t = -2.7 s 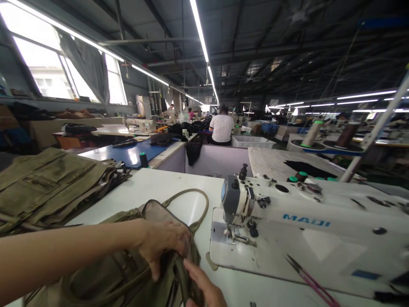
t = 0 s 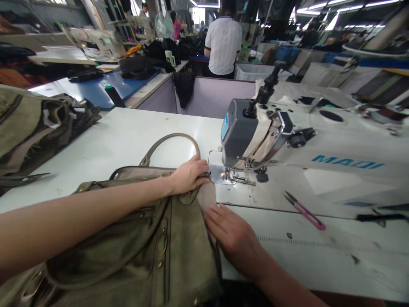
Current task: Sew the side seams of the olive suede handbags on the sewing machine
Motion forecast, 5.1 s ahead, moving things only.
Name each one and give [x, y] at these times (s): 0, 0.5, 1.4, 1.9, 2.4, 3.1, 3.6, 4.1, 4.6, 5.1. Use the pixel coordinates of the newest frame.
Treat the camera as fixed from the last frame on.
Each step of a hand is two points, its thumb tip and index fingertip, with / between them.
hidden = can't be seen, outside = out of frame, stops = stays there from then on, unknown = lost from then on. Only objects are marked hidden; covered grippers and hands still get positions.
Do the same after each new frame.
olive suede handbag: [137, 243] [158, 208] [162, 200] [157, 198] [154, 231] [147, 233] [143, 244] [154, 234] [154, 207] [157, 181]
left hand: [211, 176]/[206, 175] [223, 171]/[221, 166] unknown
right hand: [213, 222]/[201, 214] [232, 216]/[216, 206] [231, 212]/[215, 202] [230, 248]/[207, 242] [229, 293]/[204, 277] [222, 289]/[206, 282] [225, 297]/[205, 280] [225, 278]/[214, 272] [228, 240]/[214, 240] [231, 208]/[219, 208]

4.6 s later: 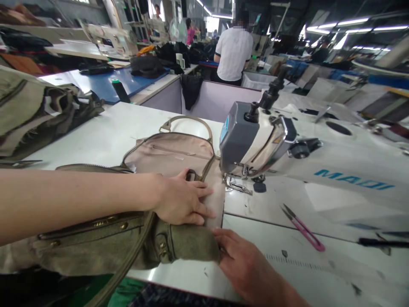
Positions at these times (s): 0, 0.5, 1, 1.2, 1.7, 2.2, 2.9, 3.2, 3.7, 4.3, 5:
olive suede handbag: [141, 209] [148, 181] [146, 205] [138, 214] [133, 219] [133, 218] [138, 214] [143, 212] [152, 191] [146, 200] [146, 208]
left hand: [202, 220]/[218, 217] [209, 183]/[192, 185] unknown
right hand: [217, 254]/[201, 252] [223, 218]/[211, 217] [208, 239]/[197, 234] [216, 253]/[196, 243] [219, 217]/[209, 204] [223, 204]/[210, 200] [222, 226]/[208, 209] [227, 223]/[210, 208] [224, 214]/[209, 207] [220, 252]/[205, 251] [211, 284]/[200, 290]

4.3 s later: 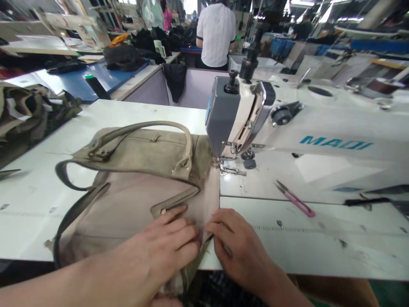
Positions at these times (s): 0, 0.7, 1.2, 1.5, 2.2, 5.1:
olive suede handbag: [137, 192] [139, 200] [141, 194] [147, 188] [157, 157] [151, 180]
left hand: outside/[199, 254] [168, 268]/[212, 244] [178, 262]/[203, 235] [192, 232]/[208, 217] [199, 185]/[212, 181] [75, 281]/[82, 224]
right hand: [218, 230]/[204, 231] [211, 258]/[203, 265] [220, 248]/[204, 248] [221, 224]/[208, 224] [226, 195]/[209, 185] [190, 250]/[162, 249]

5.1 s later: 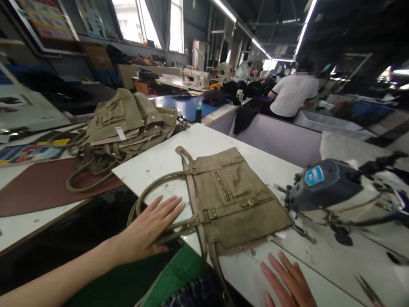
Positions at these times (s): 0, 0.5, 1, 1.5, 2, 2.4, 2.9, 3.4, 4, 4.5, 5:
olive suede handbag: [233, 198] [222, 206] [197, 196] [195, 205] [190, 209] [189, 212] [192, 218] [195, 218] [199, 217] [202, 219] [203, 219]
left hand: [171, 240]/[187, 204] [122, 174]/[127, 180] [252, 118]/[252, 117] [259, 212]/[259, 196] [243, 200]/[248, 196] [226, 189]/[224, 191] [237, 198]/[247, 201] [243, 211]/[236, 207] [240, 210]/[253, 210] [247, 211]/[259, 206] [253, 216]/[257, 210]

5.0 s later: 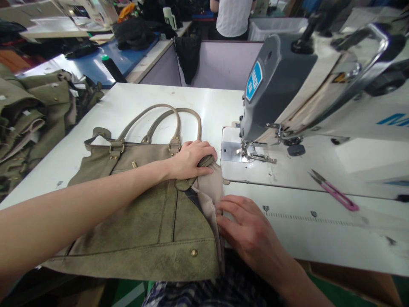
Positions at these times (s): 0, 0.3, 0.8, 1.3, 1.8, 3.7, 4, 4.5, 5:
olive suede handbag: [141, 211] [140, 211] [141, 211] [143, 217] [180, 184] [159, 180] [163, 177] [156, 190] [157, 188]
left hand: [212, 170]/[215, 162] [217, 172]/[214, 163] [218, 171]/[214, 159] [216, 164]/[213, 160] [239, 148]/[239, 142] unknown
right hand: [219, 220]/[211, 222] [216, 231]/[203, 230] [219, 250]/[207, 236] [226, 249]/[212, 238] [245, 209]/[231, 204] [249, 207]/[231, 196] [242, 236]/[223, 224] [235, 236]/[218, 227] [240, 242]/[221, 229]

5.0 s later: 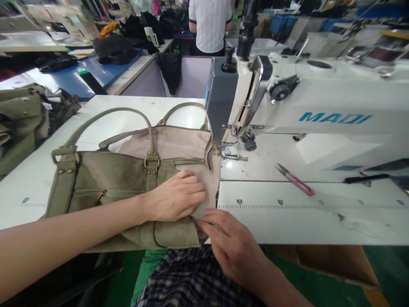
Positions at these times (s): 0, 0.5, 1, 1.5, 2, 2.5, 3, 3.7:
olive suede handbag: [131, 192] [131, 192] [134, 198] [137, 198] [146, 169] [148, 152] [128, 193] [126, 208]
left hand: [200, 203]/[200, 204] [194, 203]/[217, 189] [202, 193]/[216, 173] [204, 206]/[218, 189] [198, 179]/[214, 171] [188, 143]/[198, 146] [194, 212]/[213, 201] [192, 186]/[207, 173]
right hand: [212, 235]/[195, 225] [211, 235]/[197, 225] [221, 236]/[206, 228] [222, 225]/[211, 222] [223, 199]/[211, 197] [220, 175]/[209, 172] [222, 185]/[209, 182] [221, 206]/[204, 204]

